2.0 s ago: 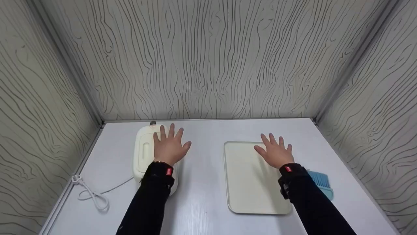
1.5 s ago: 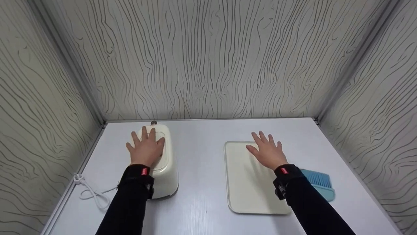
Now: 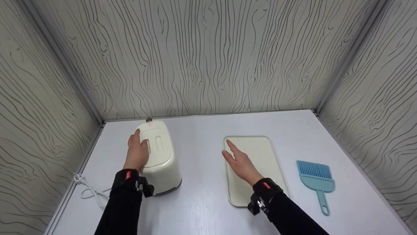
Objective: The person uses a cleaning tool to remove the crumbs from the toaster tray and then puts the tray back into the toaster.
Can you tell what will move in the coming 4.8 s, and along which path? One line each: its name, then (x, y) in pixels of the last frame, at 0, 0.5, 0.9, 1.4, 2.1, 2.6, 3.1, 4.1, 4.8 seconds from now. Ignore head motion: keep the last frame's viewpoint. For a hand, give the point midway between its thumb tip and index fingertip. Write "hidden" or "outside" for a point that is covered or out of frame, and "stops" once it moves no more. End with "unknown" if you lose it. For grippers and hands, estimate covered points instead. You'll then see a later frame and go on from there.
cream toaster: (158, 157) (161, 155) (164, 155) (166, 154) stops
right hand: (231, 152) (223, 161) (219, 171) (211, 182) (198, 183) (196, 180) stops

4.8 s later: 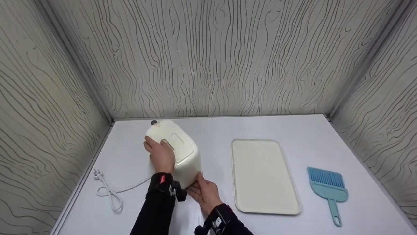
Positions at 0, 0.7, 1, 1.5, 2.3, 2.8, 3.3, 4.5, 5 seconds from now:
metal crumb tray: hidden (192, 185) (192, 185) (192, 186) (194, 188) (196, 189) (197, 190) (200, 193) (201, 194)
right hand: (201, 182) (200, 185) (200, 187) (200, 188) (206, 193) (207, 195) (210, 198) (215, 204) (217, 206)

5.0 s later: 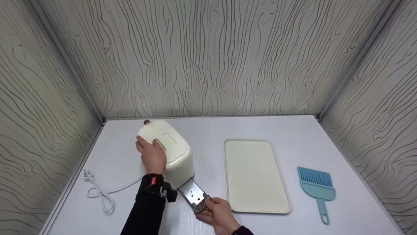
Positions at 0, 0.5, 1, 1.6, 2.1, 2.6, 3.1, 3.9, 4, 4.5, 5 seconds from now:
metal crumb tray: (194, 195) (195, 196) (196, 197) (199, 199) (202, 201) (207, 203) (214, 199) (226, 182) (227, 180) (229, 171) (227, 167)
left hand: (150, 144) (150, 144) (150, 144) (150, 144) (150, 144) (150, 144) (150, 144) (170, 133) (179, 133) (225, 170) (234, 192)
right hand: (210, 206) (212, 209) (215, 211) (219, 214) (222, 218) (228, 220) (236, 216) (247, 201) (248, 199) (248, 190) (246, 188)

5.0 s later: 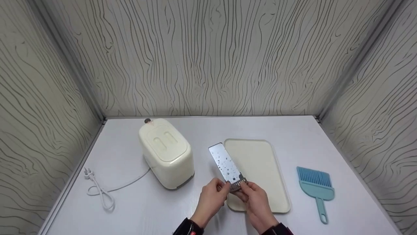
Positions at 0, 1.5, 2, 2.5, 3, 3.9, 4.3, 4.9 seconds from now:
metal crumb tray: (227, 166) (230, 167) (231, 169) (232, 170) (236, 171) (241, 175) (238, 176) (232, 172)
left hand: (234, 191) (234, 193) (230, 190) (227, 188) (223, 184) (225, 183) (223, 183) (217, 180)
right hand: (245, 187) (243, 190) (239, 193) (238, 194) (231, 197) (226, 199) (226, 199) (255, 193)

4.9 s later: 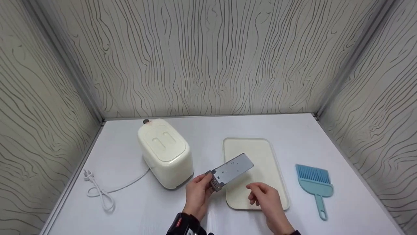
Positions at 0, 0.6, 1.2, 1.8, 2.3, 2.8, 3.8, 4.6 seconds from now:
blue hand brush: (315, 185) (315, 185) (315, 184) (316, 186) (316, 183) (313, 172) (288, 186) (296, 178)
right hand: (254, 191) (306, 187) (322, 204) (328, 210) (331, 200) (335, 181) (299, 180) (309, 173)

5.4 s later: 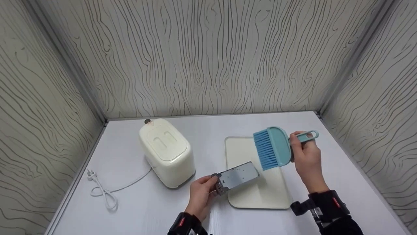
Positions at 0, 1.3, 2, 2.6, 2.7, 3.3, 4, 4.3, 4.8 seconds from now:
blue hand brush: (280, 146) (235, 158) (251, 155) (261, 153) (261, 153) (259, 153) (249, 150) (239, 153) (230, 160)
right hand: (296, 142) (249, 151) (265, 149) (273, 148) (273, 149) (271, 149) (263, 145) (254, 146) (244, 152)

